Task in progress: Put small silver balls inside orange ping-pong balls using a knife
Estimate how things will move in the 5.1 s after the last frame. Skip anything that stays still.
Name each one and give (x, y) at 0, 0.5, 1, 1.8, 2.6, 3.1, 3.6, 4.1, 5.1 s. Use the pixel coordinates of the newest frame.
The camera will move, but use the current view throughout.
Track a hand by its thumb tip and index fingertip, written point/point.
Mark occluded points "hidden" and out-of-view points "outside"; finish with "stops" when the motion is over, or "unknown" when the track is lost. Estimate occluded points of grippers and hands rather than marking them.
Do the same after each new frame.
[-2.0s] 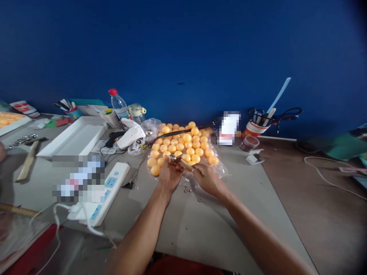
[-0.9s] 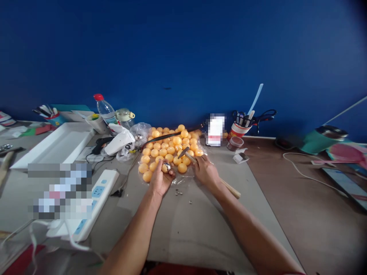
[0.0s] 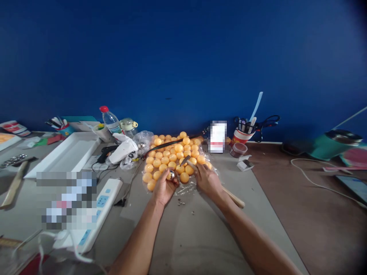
wooden-handled hammer: (214, 182) (215, 181) (214, 179) (207, 172) (208, 178) stops
orange ping-pong ball: (184, 177) (184, 177) (184, 177) (184, 177) (184, 177) (181, 185) (185, 173) hidden hidden
right hand: (197, 172)/(195, 165) (199, 171)/(197, 164) (199, 169)/(196, 163) (194, 165)/(192, 163) (194, 169)/(190, 167) (179, 209)/(175, 187) (185, 183)/(182, 169) (178, 166)/(178, 155) (187, 171)/(186, 160)

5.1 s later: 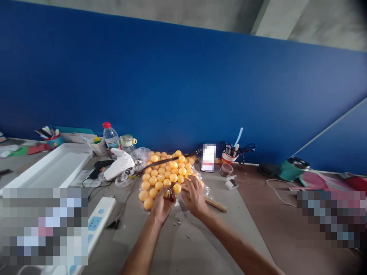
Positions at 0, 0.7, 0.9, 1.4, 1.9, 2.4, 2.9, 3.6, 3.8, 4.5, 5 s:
small silver ball: hidden (179, 220) (179, 220) (179, 220) (180, 218) (175, 196) hidden hidden hidden hidden hidden
left hand: (169, 186)/(169, 185) (169, 185)/(168, 187) (169, 185)/(168, 187) (170, 187)/(170, 187) (171, 187)/(171, 188) (169, 186)/(171, 188) (175, 192)/(172, 184) (180, 194)/(174, 187) (179, 194)/(173, 187) (174, 187)/(171, 185) (167, 182)/(171, 187)
right hand: (184, 190)/(183, 179) (177, 172)/(176, 163) (179, 175)/(177, 165) (182, 218)/(178, 219) (180, 218)/(179, 223) (175, 197)/(175, 196) (183, 188)/(183, 190) stops

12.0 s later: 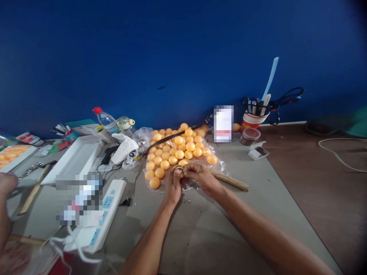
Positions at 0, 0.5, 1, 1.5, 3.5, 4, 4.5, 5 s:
right hand: (181, 173)/(186, 176) (183, 173)/(186, 175) (182, 174)/(185, 175) (182, 171)/(187, 171) (183, 180)/(174, 169) (179, 182)/(173, 172) (181, 186)/(174, 170) (188, 168)/(186, 179)

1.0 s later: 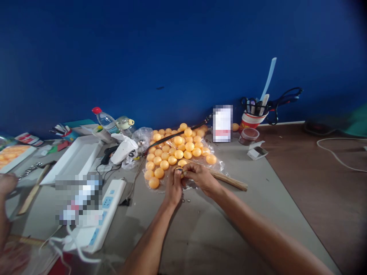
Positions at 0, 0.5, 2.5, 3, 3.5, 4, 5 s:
left hand: (177, 170)/(182, 170) (176, 170)/(182, 171) (174, 168)/(182, 166) (177, 169)/(181, 163) (180, 170)/(183, 167) unknown
right hand: (181, 174)/(184, 174) (181, 171)/(186, 171) (182, 180)/(174, 169) (179, 182)/(172, 172) (180, 186)/(173, 170) (187, 168)/(185, 179) (187, 169)/(175, 173)

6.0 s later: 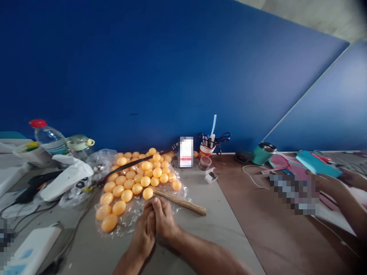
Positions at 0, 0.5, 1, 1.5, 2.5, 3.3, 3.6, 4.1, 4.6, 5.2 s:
orange ping-pong ball with silver insert: hidden (155, 210) (145, 207) (143, 206) (146, 209) (144, 211) (145, 207) (130, 200) (136, 203) (129, 207)
left hand: (155, 209)/(160, 209) (157, 209)/(159, 201) (140, 198)/(152, 197) (139, 196)/(149, 199) (147, 201)/(153, 201) (146, 201)/(152, 200) (145, 200)/(151, 200) (129, 194)/(133, 196) (138, 196)/(140, 198) (133, 199)/(130, 197)
right hand: (155, 197)/(143, 212) (159, 192)/(148, 203) (146, 203)/(142, 199) (141, 214)/(140, 199) (144, 214)/(137, 208) (144, 214)/(134, 209) (144, 215)/(139, 199) (156, 196)/(152, 193) (154, 201)/(148, 197) (160, 197)/(156, 191)

